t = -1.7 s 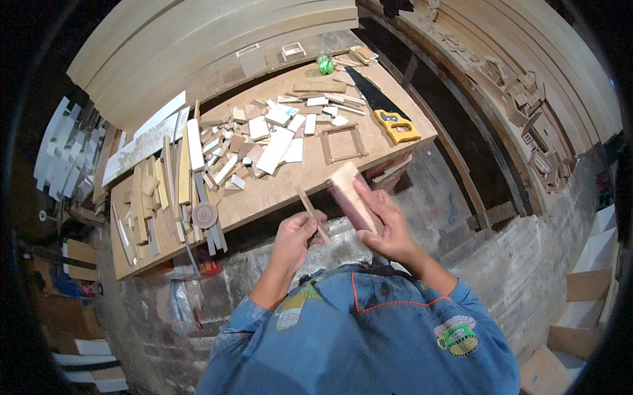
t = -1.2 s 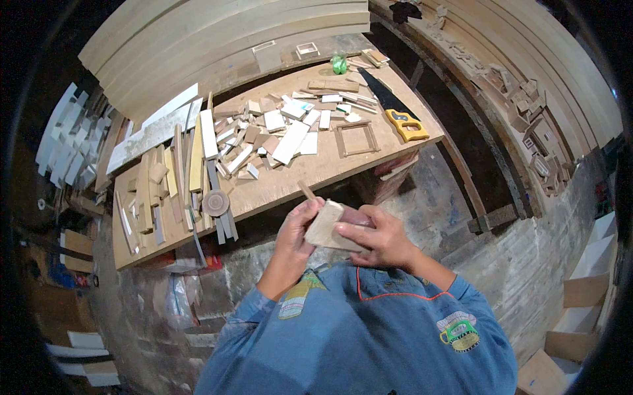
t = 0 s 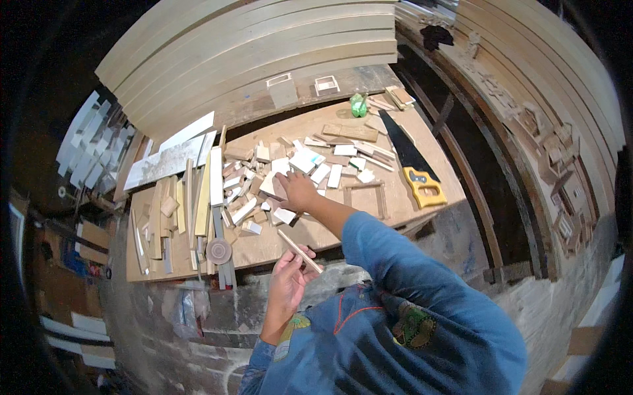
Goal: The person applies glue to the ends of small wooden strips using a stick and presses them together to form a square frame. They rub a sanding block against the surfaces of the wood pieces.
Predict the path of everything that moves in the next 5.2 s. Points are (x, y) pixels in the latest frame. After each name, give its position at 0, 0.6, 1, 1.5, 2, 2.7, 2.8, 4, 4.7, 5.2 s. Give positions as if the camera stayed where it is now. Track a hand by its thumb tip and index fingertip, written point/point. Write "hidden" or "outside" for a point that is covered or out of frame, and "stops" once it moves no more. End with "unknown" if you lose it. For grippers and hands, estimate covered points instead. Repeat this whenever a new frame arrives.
thin wooden strip: (299, 251) (314, 200) (321, 191) (337, 184) (337, 181) (351, 196) (351, 197) (334, 188) (336, 190) (330, 193)
glue applicator stick: (374, 101) (362, 102) (361, 100) (386, 90) (375, 135) (377, 156) (376, 156) (386, 201) (389, 202) (393, 111)
left hand: (296, 256)/(304, 247) (314, 202)/(317, 199) (323, 193)/(325, 188) (336, 183)/(338, 180) (335, 188)/(345, 183) (345, 197)/(353, 193) (345, 198)/(354, 194) (333, 192)/(335, 185) (338, 194)/(335, 186) (332, 196)/(328, 191)
right hand: (284, 202)/(280, 172) (362, 100)/(364, 98) (362, 96)/(364, 96) (395, 83)/(395, 85) (396, 137)/(386, 132) (401, 164)/(395, 154) (401, 165)/(395, 154) (410, 188)/(400, 187) (415, 193)/(409, 187) (410, 113)/(405, 110)

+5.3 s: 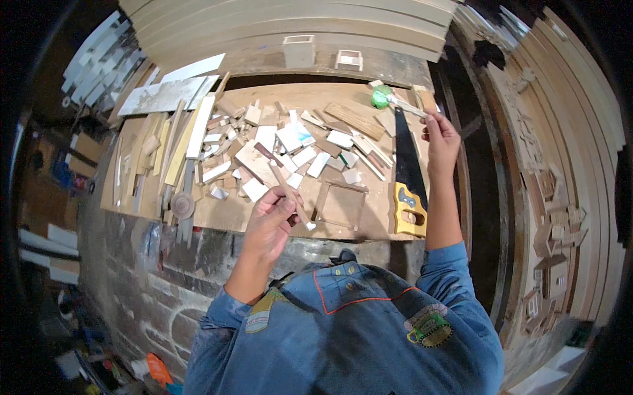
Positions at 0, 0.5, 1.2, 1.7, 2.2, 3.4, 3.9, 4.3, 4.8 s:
thin wooden strip: (291, 195) (299, 178) (310, 168) (318, 181) (339, 202) (320, 219) (334, 220) (338, 222) (339, 221)
glue applicator stick: (408, 108) (324, 149) (394, 84) (380, 83) (391, 90) stops
left hand: (291, 200)/(292, 192) (299, 191)/(299, 182) (308, 185)/(306, 178) (311, 200)/(308, 193) (329, 214)/(332, 208) (287, 225)/(292, 216) (305, 221)/(307, 212) (311, 220)/(313, 212) (312, 217)/(313, 213)
right hand: (428, 118)/(424, 112) (355, 148)/(349, 139) (410, 91)/(408, 86) (381, 86)/(380, 78) (349, 213)/(347, 205) (353, 228)/(354, 220) (364, 233)/(367, 222) stops

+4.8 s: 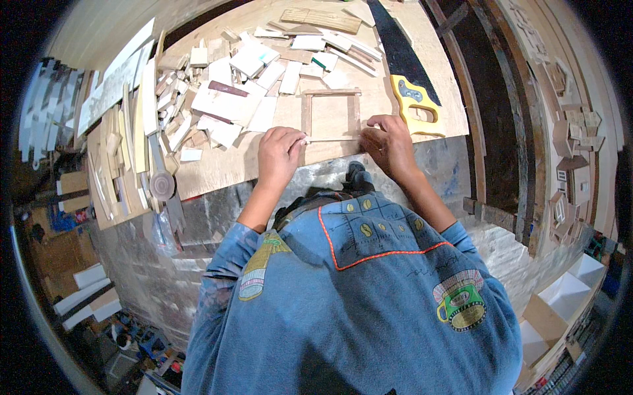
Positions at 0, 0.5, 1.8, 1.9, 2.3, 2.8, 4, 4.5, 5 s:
thin wooden strip: hidden hidden (363, 50) (371, 53) (388, 76) (343, 79) (267, 156) (260, 172) (286, 178)
left hand: (301, 142)/(301, 136) (300, 141)/(301, 136) (256, 168)/(254, 157) (259, 162)/(257, 149) (331, 91)/(327, 79) (340, 90)/(335, 93) (232, 150)/(242, 145) (262, 179)/(256, 170) (289, 185)/(285, 169)
right hand: (365, 141)/(368, 133) (366, 141)/(368, 131) (366, 58)/(371, 59) (378, 56)/(380, 57) (387, 74)/(387, 75) (358, 70)/(346, 62) (289, 170)/(280, 164) (262, 153)/(266, 162) (297, 171)/(300, 173)

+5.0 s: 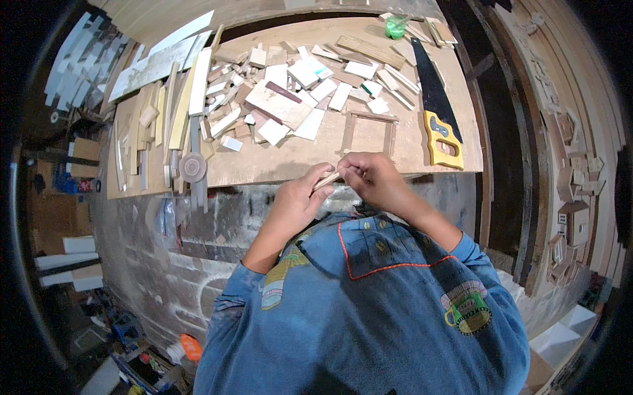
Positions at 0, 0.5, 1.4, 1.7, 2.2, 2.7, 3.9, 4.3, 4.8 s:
thin wooden strip: (329, 179) (341, 184) (347, 199) (417, 184) (454, 163) (456, 164) (391, 220) (400, 198) (430, 163)
yellow-handled hand saw: (436, 104) (436, 104) (435, 102) (480, 148) (482, 190) (480, 183) (444, 117) (466, 122) (474, 192)
left hand: (331, 185)/(329, 171) (338, 187)/(341, 198) (357, 200)/(358, 197) (418, 187)/(419, 183) (454, 164)/(454, 163) (451, 165)/(455, 163) (392, 189)/(403, 195) (403, 197)/(405, 192) (427, 164)/(423, 161)
right hand: (342, 174)/(343, 176) (347, 183)/(347, 191) (436, 151)/(438, 146) (473, 205)/(474, 204) (475, 239)/(473, 248) (471, 230)/(469, 239) (446, 164)/(454, 161) (473, 167)/(477, 175) (474, 240)/(476, 246)

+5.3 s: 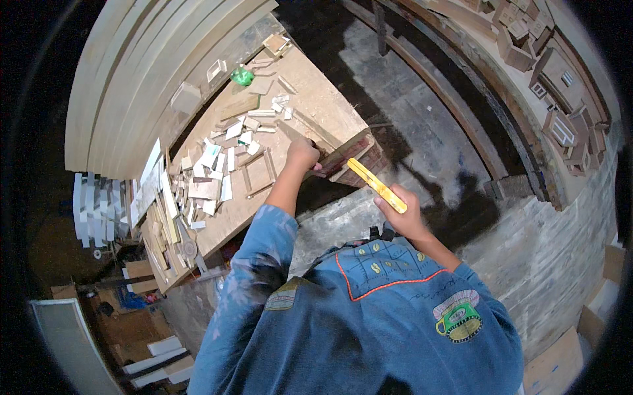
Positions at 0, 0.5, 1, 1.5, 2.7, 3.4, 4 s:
sanding block: (203, 189) (203, 189) (203, 189) (203, 189) (203, 189) (227, 218) (240, 224)
thin wooden strip: (318, 150) (317, 158) (313, 165) (307, 186) (251, 254) (246, 229) (249, 232)
yellow-handled hand saw: (343, 155) (337, 161) (334, 166) (348, 140) (286, 119) stops
left hand: (313, 152)/(313, 155) (313, 150)/(315, 151) (314, 151)/(316, 150) (315, 169)/(316, 159) (251, 261)/(261, 260) (244, 232)/(253, 233) (249, 230)/(254, 233)
right hand: (375, 200)/(391, 205) (369, 201)/(376, 202) (362, 210)/(367, 208) (378, 189)/(384, 189) (230, 195)/(225, 185) (240, 227)/(225, 213) (253, 236)/(240, 222)

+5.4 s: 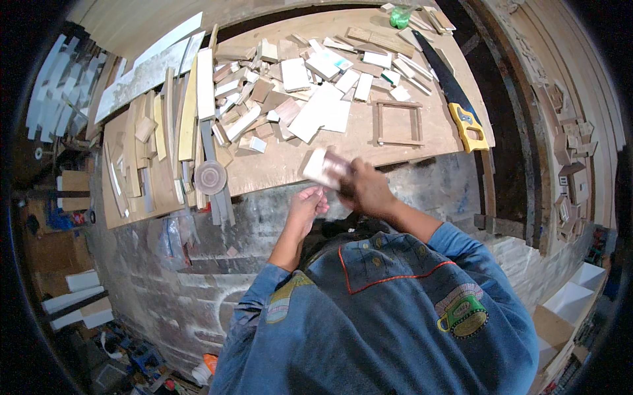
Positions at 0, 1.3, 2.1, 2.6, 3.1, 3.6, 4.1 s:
sanding block: (329, 170) (334, 159) (335, 157) (347, 152) (313, 90) stops
thin wooden strip: (320, 192) (321, 184) (321, 179) (324, 175) (315, 175) (301, 182) (324, 166)
left hand: (319, 189)/(325, 189) (321, 184)/(325, 186) (319, 181)/(324, 182) (320, 185)/(319, 184) (300, 198)/(310, 201) (281, 191)/(297, 195) (312, 162)/(320, 158)
right hand: (344, 196)/(331, 170) (344, 183)/(336, 155) (343, 184)/(337, 156) (351, 173)/(348, 146) (321, 111)/(321, 81) (318, 171)/(317, 164) (346, 185)/(345, 177)

